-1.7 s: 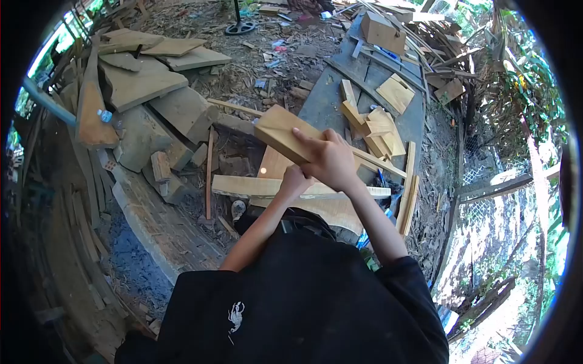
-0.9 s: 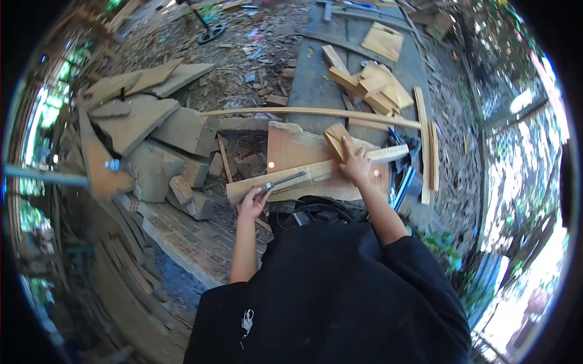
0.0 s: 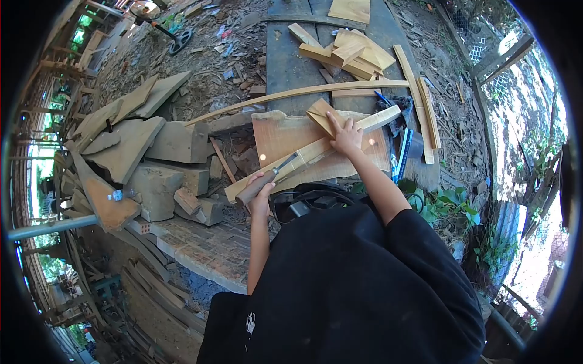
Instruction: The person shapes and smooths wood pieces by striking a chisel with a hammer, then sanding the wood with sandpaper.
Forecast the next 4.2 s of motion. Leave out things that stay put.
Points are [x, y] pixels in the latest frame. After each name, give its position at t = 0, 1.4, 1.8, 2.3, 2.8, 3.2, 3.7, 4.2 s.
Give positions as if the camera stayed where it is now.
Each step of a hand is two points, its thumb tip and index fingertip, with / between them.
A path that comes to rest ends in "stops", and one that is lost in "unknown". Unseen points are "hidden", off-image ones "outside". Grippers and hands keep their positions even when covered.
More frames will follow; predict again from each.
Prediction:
wood-handled chisel: [268, 177] hidden [284, 137] [265, 150] [250, 161] [256, 177] [264, 189] [227, 191]
cracked yellowish wooden block: [331, 122] [232, 121] [231, 112] [249, 128] [331, 121] stops
left hand: [273, 185]/[261, 175] [293, 140]/[286, 137] [292, 138]/[286, 136] [292, 137]/[285, 135] [259, 164]/[253, 154] [258, 183]/[250, 173] [268, 195]/[257, 188] [235, 181]/[231, 179]
right hand: [334, 141]/[330, 111] [264, 135]/[224, 113] [267, 125]/[224, 105] [269, 140]/[238, 119] [334, 136]/[335, 105] [336, 140]/[332, 108] stops

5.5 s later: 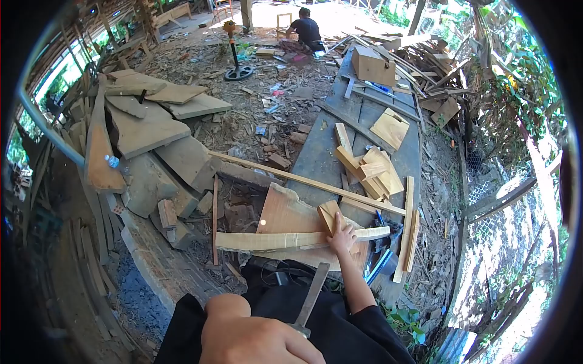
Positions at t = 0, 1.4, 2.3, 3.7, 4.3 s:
wood-handled chisel: [302, 323] [303, 222] [257, 234] [266, 245] [269, 236]
left hand: outside [308, 237]/[304, 226] [264, 235]/[259, 231] [274, 245]/[267, 241] [272, 237]/[265, 232]

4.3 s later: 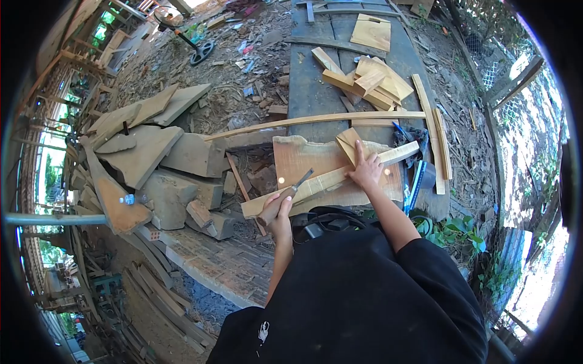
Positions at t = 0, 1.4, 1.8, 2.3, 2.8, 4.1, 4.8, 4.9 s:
wood-handled chisel: [284, 197] [282, 214] [280, 215] [277, 214] [273, 211] [285, 180] [291, 188] [292, 187]
cracked yellowish wooden block: [353, 150] hidden [355, 151] [354, 151] [353, 151] [351, 158] [306, 140] [246, 141]
left hand: [287, 198]/[279, 195] [287, 218]/[277, 212] [282, 219]/[272, 213] [276, 219]/[267, 213] [267, 215]/[263, 207] [299, 186]/[288, 180] [302, 193]/[291, 186] [304, 193]/[293, 186]

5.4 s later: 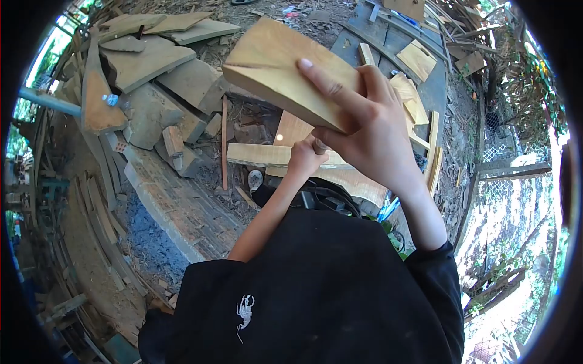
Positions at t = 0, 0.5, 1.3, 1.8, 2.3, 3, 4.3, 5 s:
wood-handled chisel: [320, 147] [314, 145] [295, 141] [272, 150] [285, 156] [280, 164] stops
cracked yellowish wooden block: [301, 82] [304, 98] [343, 119] [356, 144] stops
left hand: [328, 149]/[322, 135] [325, 149]/[316, 132] [306, 151]/[299, 142] [272, 149]/[267, 139] [282, 162]/[273, 150] [276, 170]/[270, 158] [272, 173]/[266, 162] [278, 173]/[271, 161]
right hand: [327, 127]/[306, 67] [323, 135]/[307, 92] [343, 141]/[350, 102] [352, 164]/[362, 135] stops

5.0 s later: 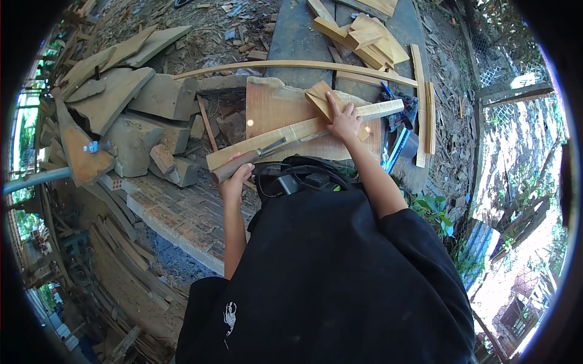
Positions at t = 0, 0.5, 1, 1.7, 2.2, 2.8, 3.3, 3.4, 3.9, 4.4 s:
wood-handled chisel: [248, 158] [246, 150] [246, 147] [243, 144] [253, 134] [261, 133] stops
cracked yellowish wooden block: [327, 104] [329, 104] [327, 104] [326, 105] [236, 69] [275, 88] [333, 115] stops
smooth rectangular wooden block: [366, 35] [366, 35] [366, 35] [366, 35] [366, 35] [366, 35] [366, 35] [366, 35] [366, 35] [370, 53]
left hand: [248, 165]/[240, 155] [246, 154]/[240, 144] [248, 149]/[240, 141] [248, 147]/[240, 140] [267, 137]/[258, 132] [275, 136]/[263, 130] [278, 133]/[264, 127] [277, 132]/[265, 128] [272, 132]/[262, 128] [271, 126]/[261, 127]
right hand: [331, 126]/[330, 93] [331, 126]/[330, 93] [331, 125]/[330, 93] [331, 126]/[330, 93] [279, 100]/[238, 50] [292, 111]/[278, 72] [338, 121]/[355, 101] [348, 121]/[366, 108] [356, 123]/[357, 125] [368, 54]/[366, 56]

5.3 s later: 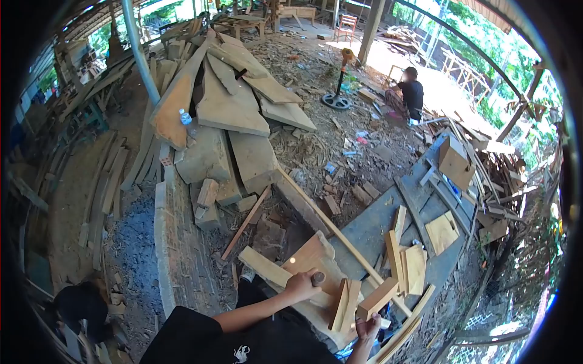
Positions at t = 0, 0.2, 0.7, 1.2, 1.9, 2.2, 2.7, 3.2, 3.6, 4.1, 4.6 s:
wood-handled chisel: [315, 279] [309, 285] [283, 278] [274, 278] [289, 277] [299, 279] [311, 290] [315, 293] stops
smooth rectangular wooden block: [378, 298] [379, 309] [402, 355] [400, 361] [390, 350] [366, 336] [320, 320] [327, 323] [335, 328] [314, 310] [333, 312]
left hand: [319, 287]/[316, 277] [315, 292]/[313, 282] [288, 285]/[288, 275] [269, 279]/[272, 271] [294, 285]/[292, 274] [304, 289]/[302, 282] [315, 297]/[310, 289] [316, 297]/[315, 290] [319, 297]/[314, 291] [324, 300]/[320, 293] [322, 298]/[316, 293]
right hand: [376, 313]/[374, 301] [369, 328]/[374, 311] outside/[409, 349] outside/[408, 359] [403, 354]/[394, 338] [388, 329]/[370, 328] [335, 304]/[334, 314] [346, 313]/[338, 316] [355, 320]/[343, 321] [324, 300]/[335, 288] [326, 315]/[342, 293]

